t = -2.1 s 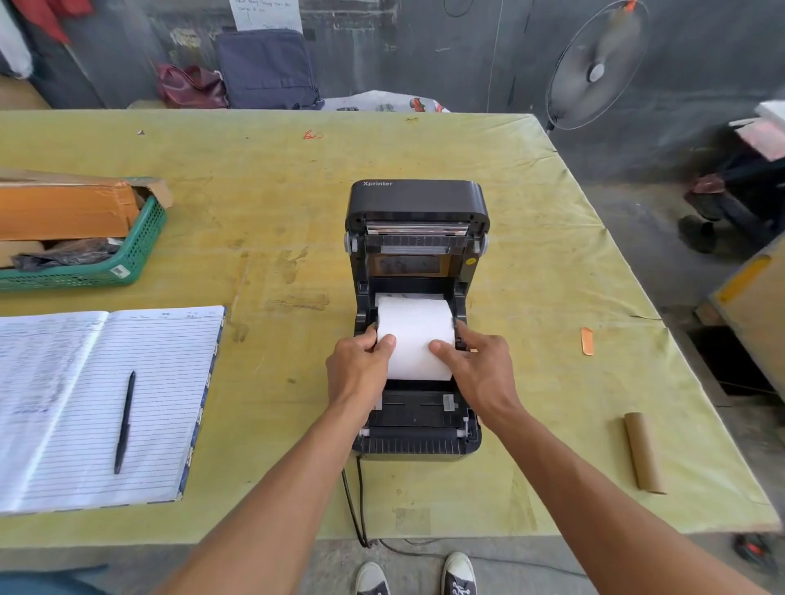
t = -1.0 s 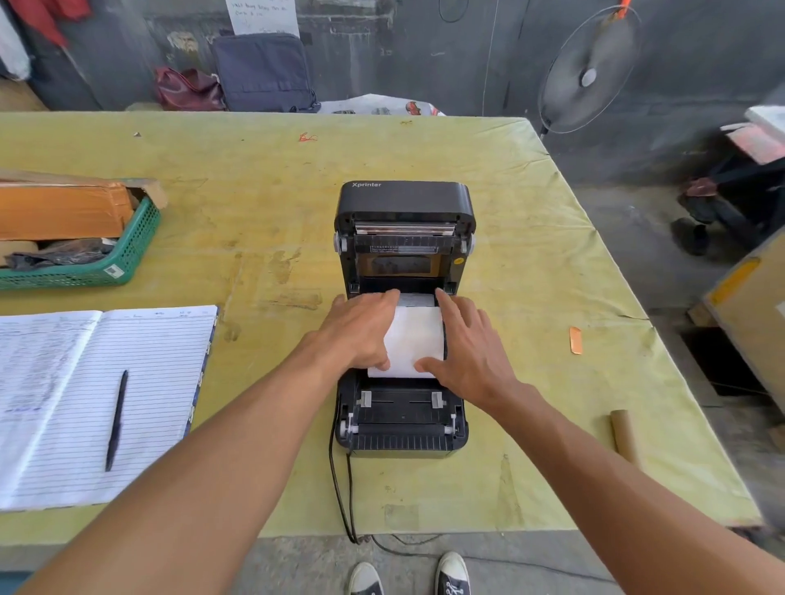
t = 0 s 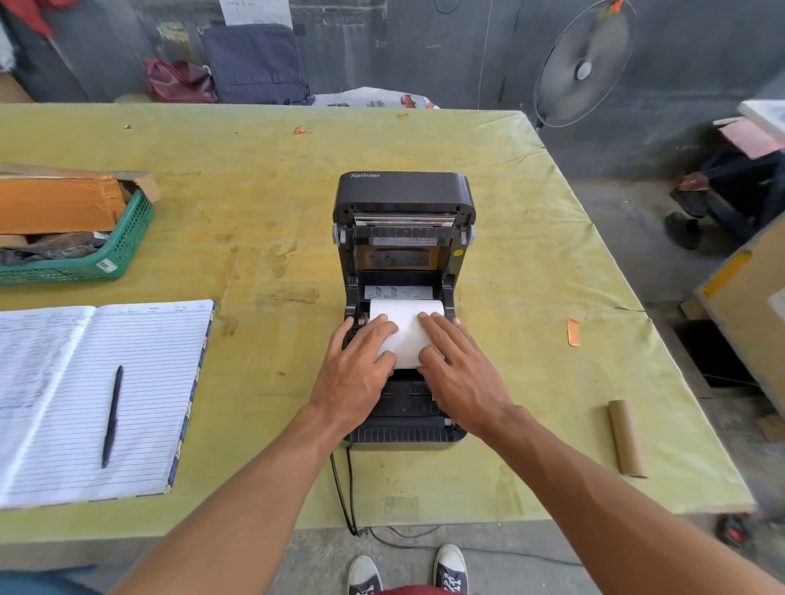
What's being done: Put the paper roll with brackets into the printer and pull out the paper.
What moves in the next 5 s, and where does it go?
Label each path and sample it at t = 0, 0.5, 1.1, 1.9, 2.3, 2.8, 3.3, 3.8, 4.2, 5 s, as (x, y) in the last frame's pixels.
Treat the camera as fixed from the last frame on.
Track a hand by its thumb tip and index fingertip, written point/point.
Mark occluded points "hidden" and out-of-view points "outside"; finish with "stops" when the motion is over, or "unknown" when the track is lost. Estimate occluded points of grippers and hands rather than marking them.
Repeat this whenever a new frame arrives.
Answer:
left hand: (382, 369)/(378, 371) (380, 382)/(386, 365) (356, 387)/(383, 376) (363, 400)/(365, 402) (376, 399)/(386, 390) (383, 410)/(395, 390) (385, 409)/(397, 382) (375, 409)/(399, 383) (410, 391)/(407, 389) (379, 414)/(397, 421)
right hand: (436, 373)/(438, 367) (457, 403)/(442, 385) (448, 383)/(430, 377) (424, 386)/(434, 399) (428, 394)/(431, 400) (429, 408)/(428, 411) (436, 417)/(415, 404) (456, 392)/(431, 386) (465, 385)/(429, 372) (450, 406)/(427, 386)

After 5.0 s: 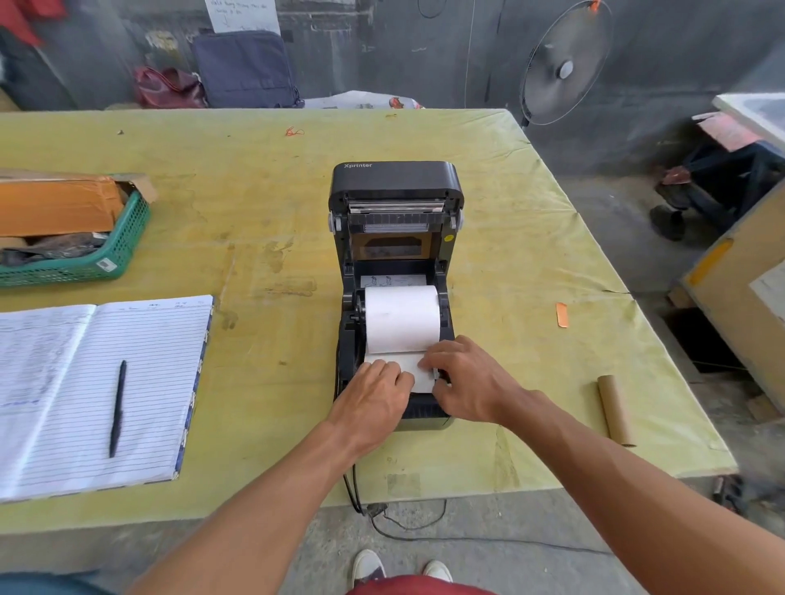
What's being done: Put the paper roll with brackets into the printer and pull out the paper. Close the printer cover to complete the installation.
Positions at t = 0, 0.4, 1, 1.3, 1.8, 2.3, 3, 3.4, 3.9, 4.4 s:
left hand: (379, 394)/(396, 399) (396, 402)/(403, 413) (390, 436)/(394, 425) (343, 444)/(386, 403) (349, 446)/(394, 410) (358, 452)/(391, 406) (371, 417)/(376, 414) (366, 414)/(379, 408) (374, 307)/(373, 296) (342, 166)/(346, 208)
right hand: (446, 383)/(424, 367) (425, 404)/(411, 397) (436, 419)/(409, 402) (442, 430)/(415, 416) (450, 442)/(419, 418) (473, 435)/(426, 402) (418, 412)/(425, 406) (439, 413)/(435, 415) (451, 337)/(441, 340) (453, 163)/(464, 181)

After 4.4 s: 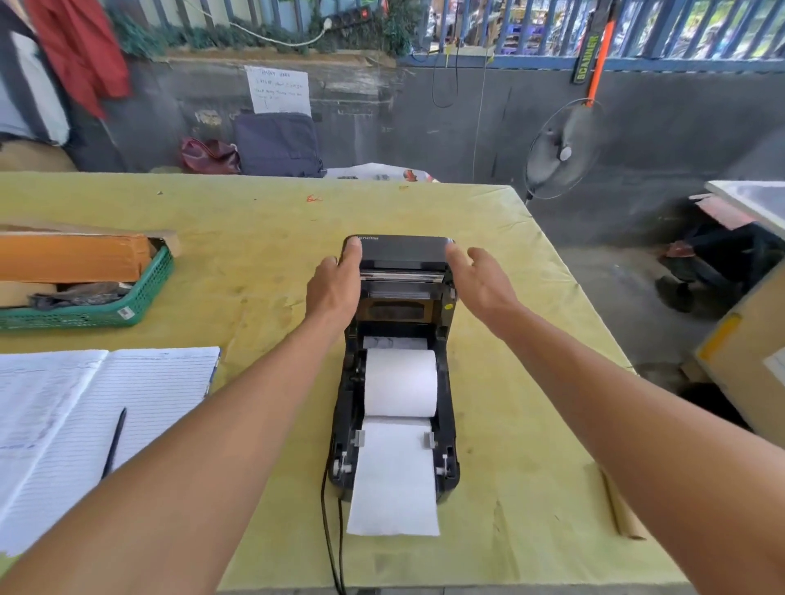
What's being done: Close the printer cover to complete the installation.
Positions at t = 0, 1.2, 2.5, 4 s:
black printer cover: (400, 277) (395, 403) stops
left hand: (351, 239)/(353, 274) (339, 408)/(334, 468) (338, 450)/(327, 472) (336, 451)/(325, 476)
right hand: (453, 240)/(464, 254) (447, 415)/(445, 455) (447, 448)/(455, 483) (448, 449)/(460, 480)

